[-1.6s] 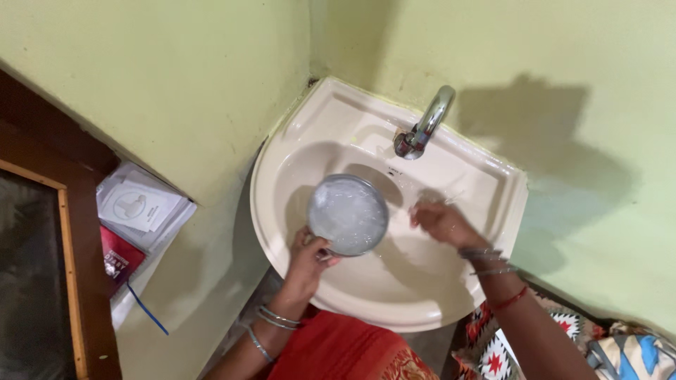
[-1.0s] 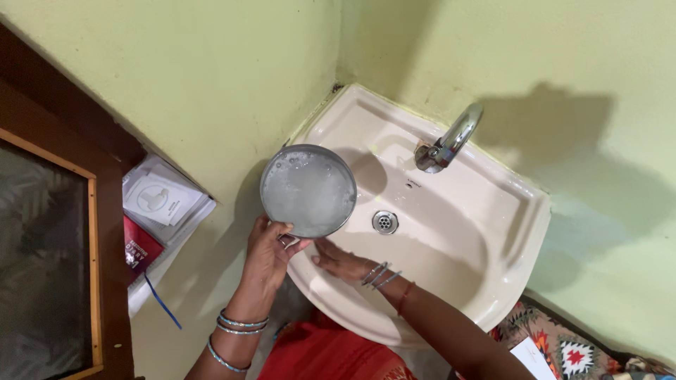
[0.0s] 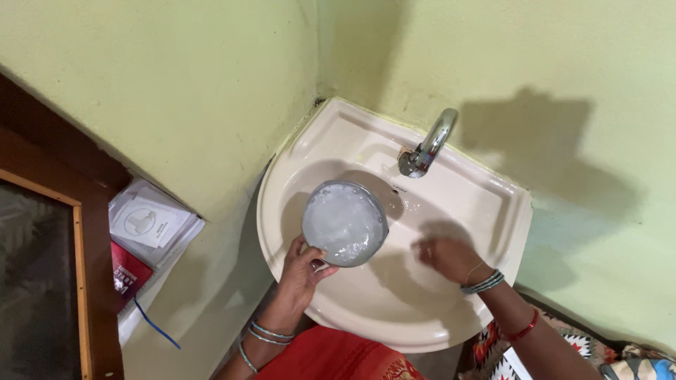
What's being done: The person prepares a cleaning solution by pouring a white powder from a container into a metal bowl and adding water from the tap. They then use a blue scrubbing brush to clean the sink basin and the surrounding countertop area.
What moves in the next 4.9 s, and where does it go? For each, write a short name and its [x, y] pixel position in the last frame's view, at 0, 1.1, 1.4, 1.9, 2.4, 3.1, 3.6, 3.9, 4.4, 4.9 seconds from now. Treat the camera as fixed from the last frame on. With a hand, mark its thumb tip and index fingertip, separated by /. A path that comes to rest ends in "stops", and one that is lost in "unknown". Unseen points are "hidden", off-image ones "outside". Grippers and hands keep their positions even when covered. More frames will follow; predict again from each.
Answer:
round metal bowl: [345, 223] [379, 242] [379, 242] [377, 240] [366, 235] stops
left hand: [322, 253]/[315, 234] [354, 263]/[350, 244] [354, 263]/[351, 247] [353, 256]/[351, 241] [346, 250]/[337, 236] [333, 253]/[333, 242] [428, 128]/[440, 123] [429, 142]/[439, 136] [438, 128]/[444, 107] [444, 161]/[433, 122]
right hand: [420, 258]/[416, 254] [373, 238]/[366, 214] [371, 278]/[352, 259] [382, 283]/[374, 274] [380, 269]/[368, 263] [348, 239]/[355, 242] [449, 125]/[435, 120] [451, 95]/[440, 116] [470, 102]/[439, 109] [431, 151]/[431, 134]

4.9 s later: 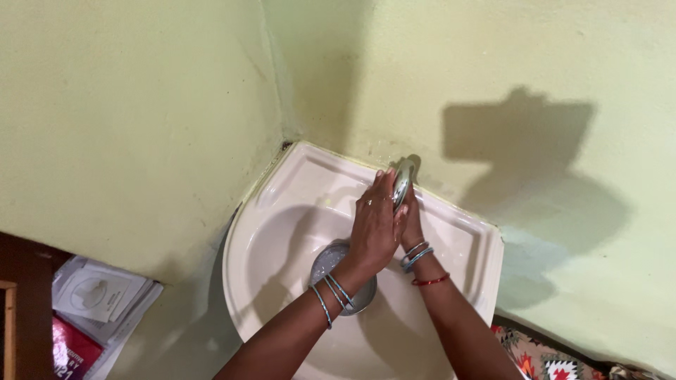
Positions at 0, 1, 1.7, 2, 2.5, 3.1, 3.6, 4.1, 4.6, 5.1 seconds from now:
left hand: [404, 209]/[390, 172] [375, 232]/[373, 204] [360, 265]/[361, 241] [331, 302]/[330, 276] [312, 320]/[310, 289] [302, 309]/[294, 284] [295, 309]/[267, 271] outside/[314, 336] [322, 301]/[322, 284] [315, 282]/[318, 276]
right hand: [396, 195]/[396, 177] [384, 200]/[389, 184] [410, 267]/[435, 225] [423, 285]/[447, 248] [342, 266]/[352, 224] [282, 198]/[305, 166] [231, 282]/[233, 242] [261, 361]/[260, 319] [418, 337]/[413, 305] [337, 284]/[337, 275]

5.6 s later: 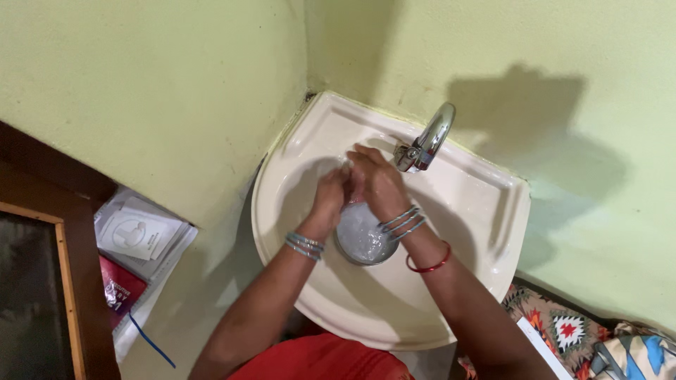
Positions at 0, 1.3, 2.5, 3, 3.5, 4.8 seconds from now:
left hand: [345, 170]/[354, 175] [349, 299]/[357, 284] [399, 356]/[412, 306] outside outside outside
right hand: [362, 179]/[352, 154] [396, 299]/[380, 293] [427, 351]/[428, 333] outside outside outside

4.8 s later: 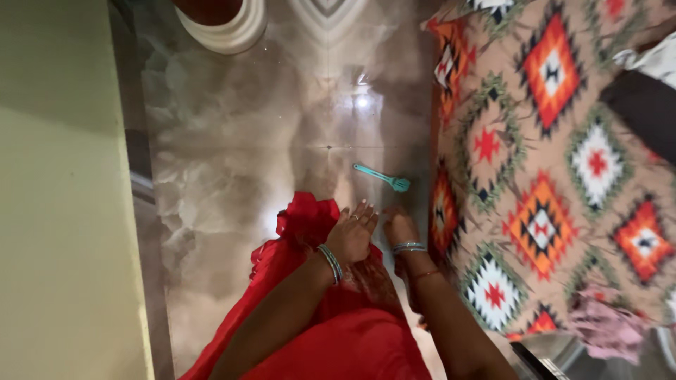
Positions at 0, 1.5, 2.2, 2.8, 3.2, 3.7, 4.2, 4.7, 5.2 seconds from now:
turquoise scrubbing brush: [383, 177] [287, 176] [81, 13] hidden hidden outside outside outside outside
left hand: [364, 242]/[375, 212] [315, 182]/[308, 145] unknown
right hand: [389, 222]/[385, 211] [330, 181]/[316, 147] unknown

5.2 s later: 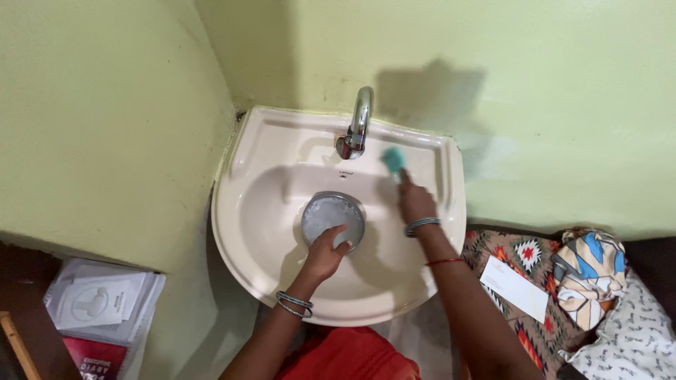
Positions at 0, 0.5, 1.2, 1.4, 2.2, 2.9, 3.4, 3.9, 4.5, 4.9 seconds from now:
turquoise scrubbing brush: [399, 172] [369, 154] [431, 141] [396, 126] [437, 161] [437, 192] [464, 176] [464, 189] [466, 167] [477, 208]
left hand: [349, 243]/[343, 226] [353, 233]/[345, 217] [348, 225]/[339, 211] [354, 223]/[345, 210] [372, 221]/[365, 207] [405, 220]/[396, 202] [428, 234]/[422, 202] [441, 259]/[430, 213] stops
right hand: [401, 189]/[403, 170] [371, 171]/[373, 152] [441, 151]/[435, 138] [401, 134]/[397, 123] [444, 170]/[437, 159] [448, 207]/[442, 190] [474, 187]/[469, 173] [477, 204]/[469, 189] [475, 176]/[469, 169] [496, 219]/[484, 210]

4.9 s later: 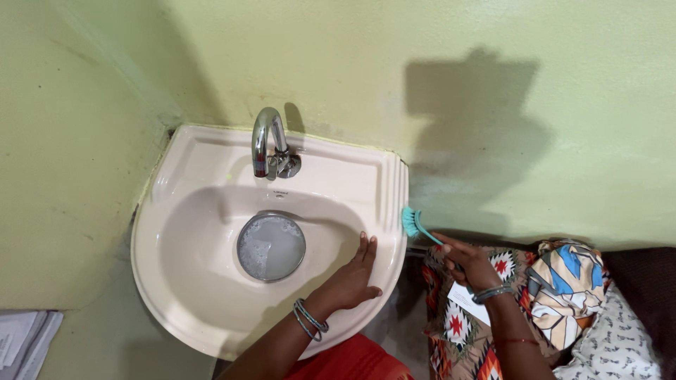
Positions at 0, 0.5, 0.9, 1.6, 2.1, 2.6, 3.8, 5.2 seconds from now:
turquoise scrubbing brush: [427, 232] [423, 188] [424, 273] [343, 171] [379, 170] [314, 181] [244, 157] [207, 162]
left hand: [380, 296]/[371, 237] [380, 293]/[371, 234] [379, 292]/[369, 234] [367, 300]/[363, 266] [304, 288]/[299, 263] [292, 283]/[285, 259] [220, 248]/[213, 226] [209, 260]/[211, 246]
right hand: [444, 246]/[435, 234] [433, 198]/[428, 189] [434, 289]/[429, 268] [349, 184]/[345, 167] [385, 183]/[381, 165] [319, 197]/[315, 177] [249, 169]/[251, 155] [216, 178]/[208, 158]

